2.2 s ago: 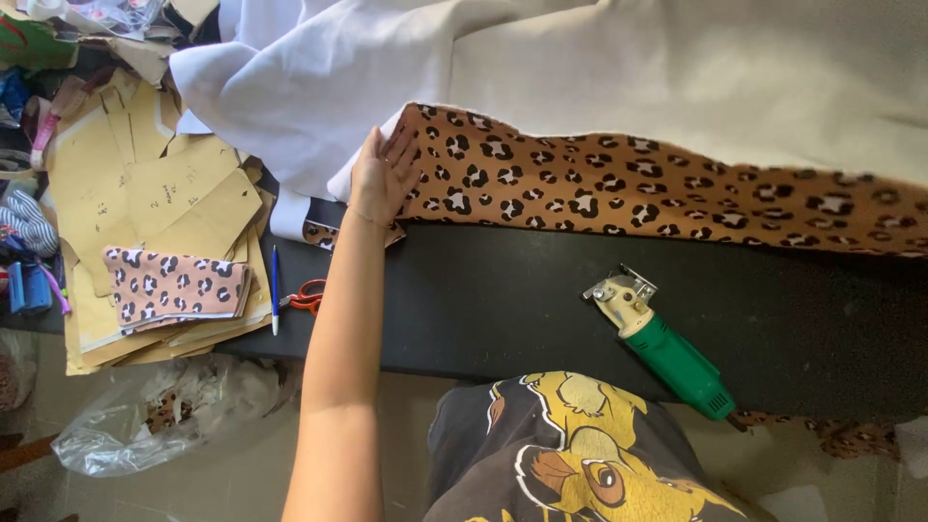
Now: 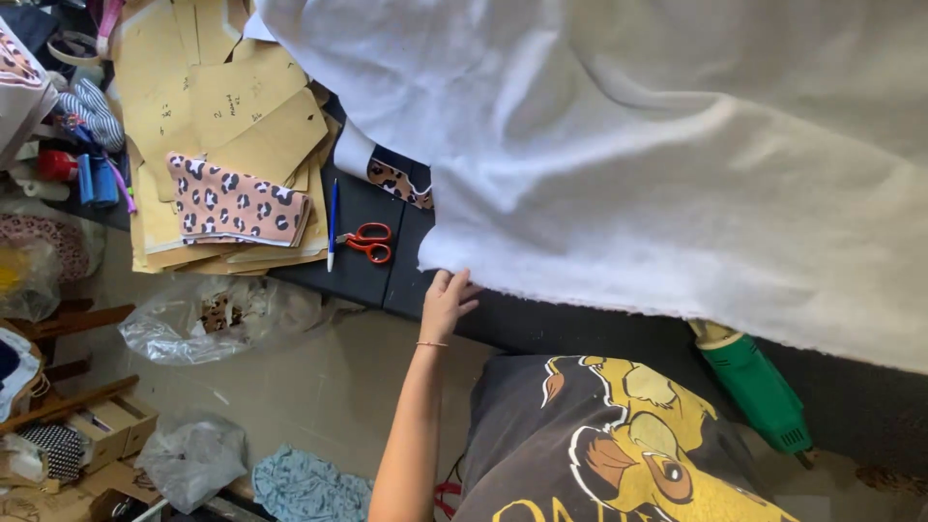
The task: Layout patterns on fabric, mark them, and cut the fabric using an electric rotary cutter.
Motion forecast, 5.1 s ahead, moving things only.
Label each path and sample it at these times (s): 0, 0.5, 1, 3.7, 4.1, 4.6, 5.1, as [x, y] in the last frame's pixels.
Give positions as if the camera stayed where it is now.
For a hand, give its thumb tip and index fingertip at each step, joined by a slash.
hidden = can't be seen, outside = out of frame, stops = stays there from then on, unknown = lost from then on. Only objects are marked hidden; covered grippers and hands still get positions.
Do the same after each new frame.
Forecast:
large leopard-print fabric with white backing: [638, 167] [673, 165] [662, 171] outside [844, 135] [817, 174] [842, 181]
green electric rotary cutter: [747, 380] [747, 380] [747, 380] [747, 380] [714, 391] [525, 288] [558, 298]
left hand: [469, 271]/[465, 277] [443, 250]/[445, 250] [452, 243]/[452, 209] [817, 105]/[891, 154] [766, 134]/[816, 159] [588, 11]/outside [791, 155]/[757, 145]

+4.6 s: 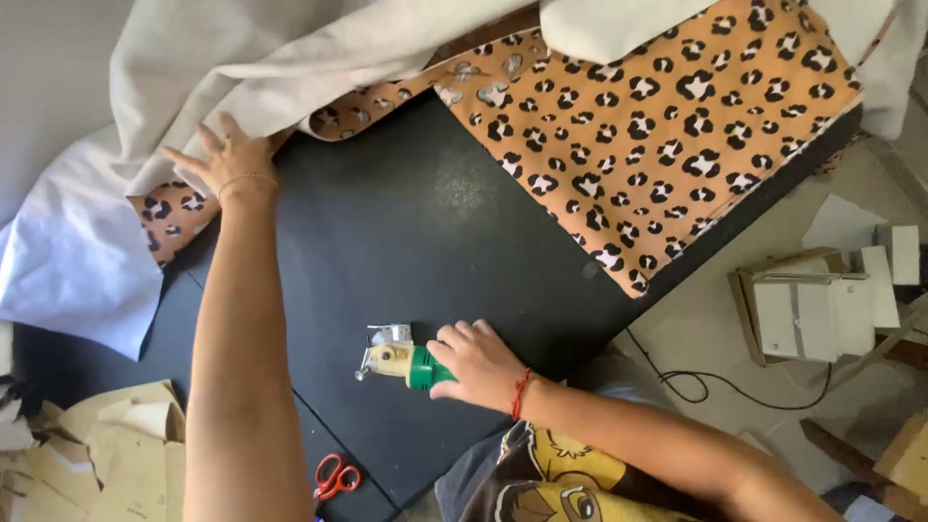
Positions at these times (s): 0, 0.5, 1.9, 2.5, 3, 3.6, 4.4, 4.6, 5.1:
large leopard-print fabric with white backing: [508, 80] [520, 78] [543, 107] [552, 112] [542, 102] [549, 110] [499, 106] stops
blue pen: [292, 501] [292, 501] [292, 501] [292, 501] [292, 501] [292, 501] [292, 501] [292, 501] [209, 441]
left hand: [273, 162]/[273, 143] [474, 94]/[458, 106] [435, 169]/[428, 145] [572, 303]/[566, 300] [609, 208]/[600, 181] [498, 221]/[454, 205] outside outside outside
right hand: [443, 386]/[437, 342] [593, 264]/[581, 237] outside [723, 178]/[738, 184] [646, 150]/[645, 132] [632, 132]/[641, 84] [331, 471]/[329, 471] outside/[303, 503] [236, 464]/[229, 454]

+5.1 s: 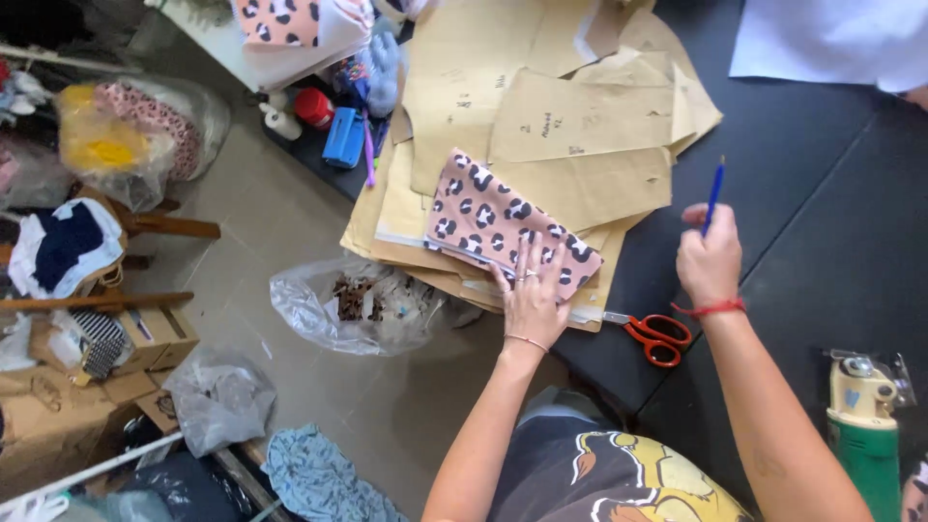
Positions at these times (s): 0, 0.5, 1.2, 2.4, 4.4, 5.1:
large leopard-print fabric with white backing: [841, 41] [841, 41] [841, 41] [841, 41] outside outside
green electric rotary cutter: [866, 449] [866, 449] [866, 449] [777, 354] [790, 372] [790, 372]
blue pen: [712, 203] [899, 262] outside outside hidden outside
tan paper sleeve pattern: [583, 145] [767, 146] outside outside hidden [772, 264]
left hand: [563, 300]/[566, 245] [680, 298]/[696, 289] outside [792, 377]/[819, 347] outside outside
right hand: [680, 235]/[681, 222] [904, 280]/[899, 281] outside outside unknown

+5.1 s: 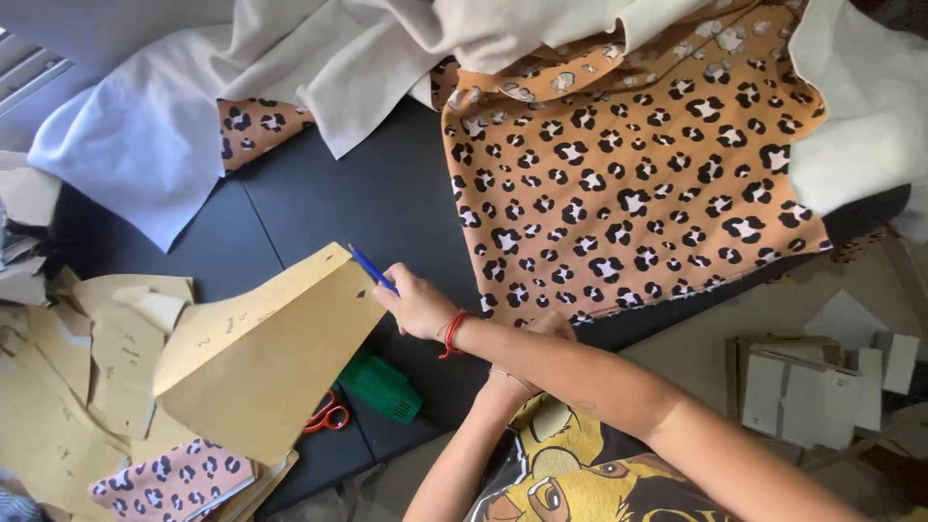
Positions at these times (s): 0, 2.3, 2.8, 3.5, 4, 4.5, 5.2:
large leopard-print fabric with white backing: [594, 123] [331, 463] [459, 325] [535, 200] [517, 202] [487, 203] [536, 235]
blue pen: [374, 273] hidden hidden hidden [550, 111] [604, 223] [614, 254]
tan paper sleeve pattern: [261, 355] hidden [279, 265] stops
left hand: [574, 353]/[562, 343] [296, 467]/[257, 504] [571, 351]/[574, 353] [599, 308]/[595, 292] [501, 229]/[478, 194] [509, 364]/[487, 322] [484, 368]/[490, 367]

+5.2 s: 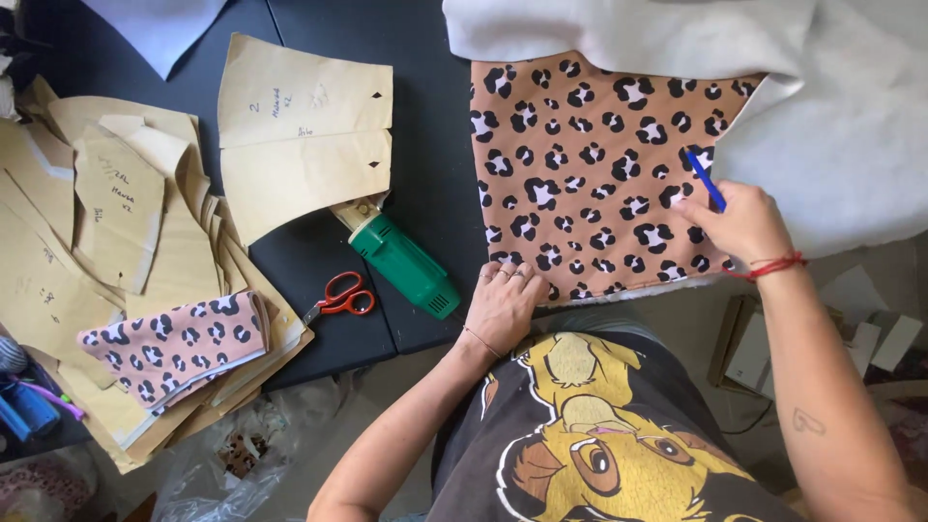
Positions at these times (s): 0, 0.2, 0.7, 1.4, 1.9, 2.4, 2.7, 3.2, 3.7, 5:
large leopard-print fabric with white backing: [667, 130] [648, 128] [686, 102] [704, 104] [612, 119] [758, 91] [758, 91] [758, 91] [758, 91] [707, 70]
blue pen: [708, 183] [727, 192] [746, 157] [808, 76] [680, 234] [774, 187] [699, 226] [695, 167] [691, 118] outside
tan paper sleeve pattern: [304, 138] [304, 138] [304, 138] [304, 138] [304, 138] [587, 204] [653, 296] [605, 178] [592, 184] [615, 188]
left hand: [531, 288]/[538, 289] [533, 292]/[525, 288] [576, 244]/[568, 241] [595, 152]/[590, 93] [396, 194]/[397, 150] [569, 259]/[596, 287] [601, 270]/[590, 301] [504, 189]/[493, 170] [506, 236]/[503, 214] [593, 161]/[568, 107]
right hand: [680, 198]/[711, 213] [689, 209]/[717, 228] [702, 173]/[734, 179] [786, 112]/[810, 79] [661, 253]/[674, 261] [813, 143]/[722, 172] [694, 185]/[644, 200] [661, 162]/[686, 157] [673, 145]/[685, 131] outside

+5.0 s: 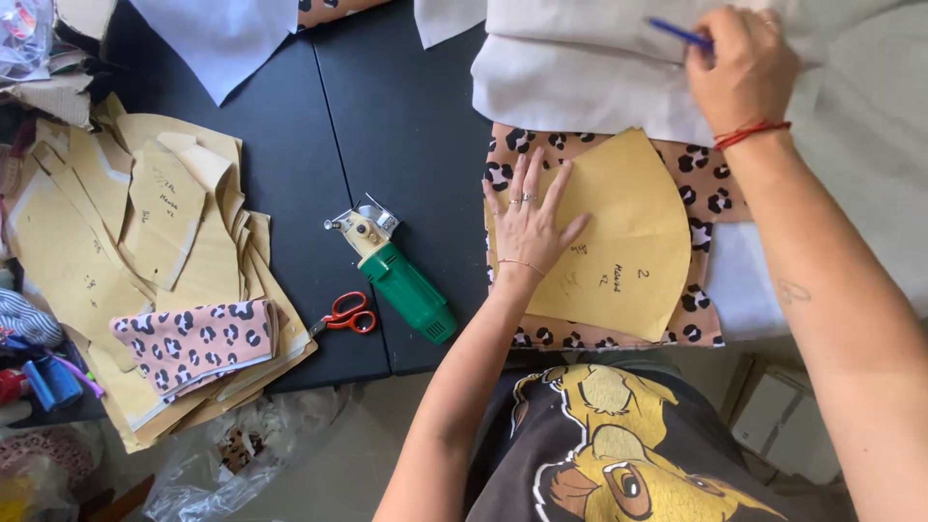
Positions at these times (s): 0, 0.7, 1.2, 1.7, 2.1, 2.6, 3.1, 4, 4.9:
large leopard-print fabric with white backing: [696, 145] [686, 105] [661, 89] [676, 120] [685, 136] [685, 136] [685, 136] [685, 136] [697, 137]
blue pen: [682, 35] outside [654, 124] [700, 39] [712, 159] [720, 230] [712, 238] [712, 236] [657, 326]
tan paper sleeve pattern: [602, 244] [593, 229] [570, 217] [570, 217] [567, 208] [578, 217] stops
left hand: [589, 213]/[568, 161] [555, 172]/[533, 136] [528, 86]/[520, 102] [516, 78]/[499, 79] [469, 162]/[485, 141] [482, 248]/[479, 217] [524, 245]/[538, 213] [602, 267]/[560, 205] [543, 91]/[538, 79]
right hand: [700, 52]/[704, 25] [810, 7]/outside [650, 133]/[635, 114] [730, 53]/[697, 25] [702, 163]/[688, 156] [673, 241]/[686, 236] [671, 245]/[683, 241] [680, 247]/[698, 230] [639, 324]/[635, 335]

